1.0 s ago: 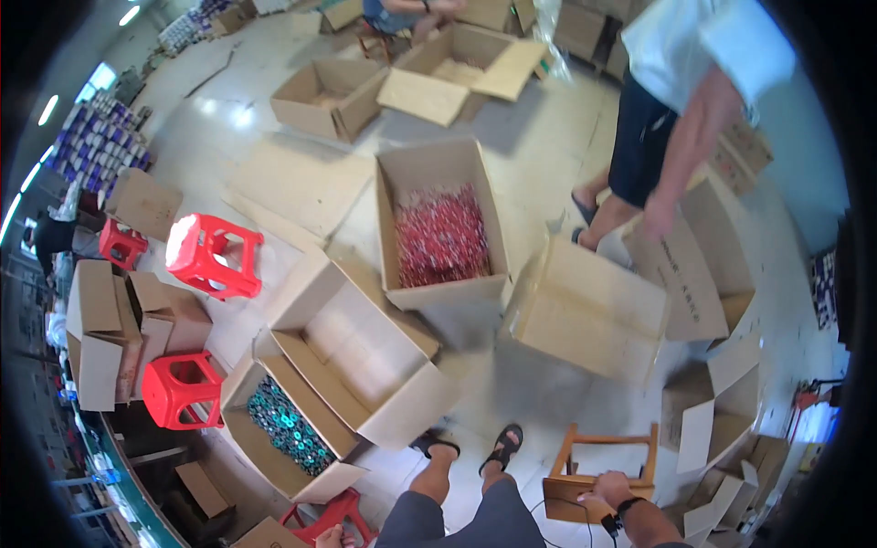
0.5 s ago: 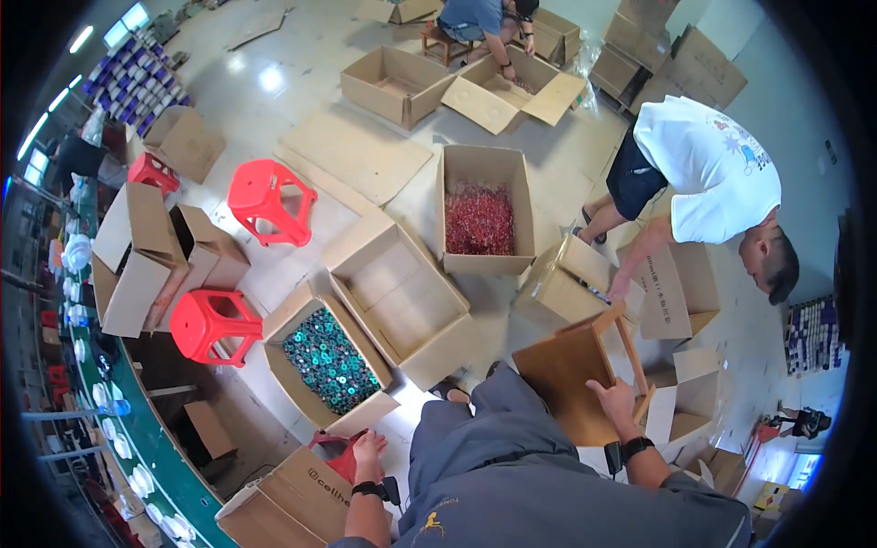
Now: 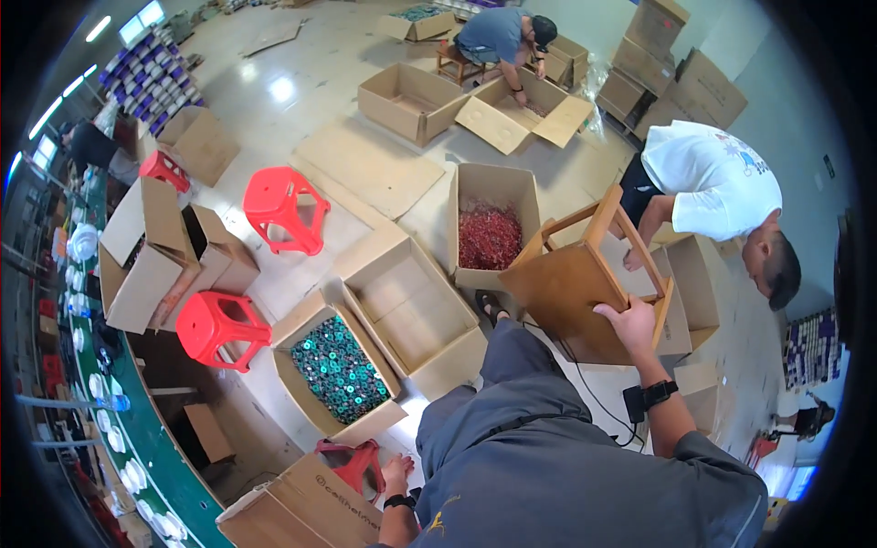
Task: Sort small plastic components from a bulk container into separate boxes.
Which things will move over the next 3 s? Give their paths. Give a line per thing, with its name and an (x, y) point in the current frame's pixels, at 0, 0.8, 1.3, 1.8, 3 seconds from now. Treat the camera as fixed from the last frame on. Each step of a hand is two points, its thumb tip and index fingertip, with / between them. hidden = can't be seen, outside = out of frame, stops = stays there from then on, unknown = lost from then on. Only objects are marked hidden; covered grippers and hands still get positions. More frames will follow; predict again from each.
wooden stool: (586, 285) (523, 167) (511, 145) (480, 129) (346, 67)
red plastic stool: (285, 208) (285, 208) (285, 208) (285, 208) (248, 169)
left hand: (398, 453)/(402, 454) (323, 453)/(323, 458) (333, 375)/(337, 384) (292, 230)/(292, 232) (268, 175)/(266, 187)
right hand: (597, 310)/(624, 306) (545, 181)/(561, 176) (528, 151)/(546, 148) (496, 127)/(513, 124) (352, 52)/(355, 47)

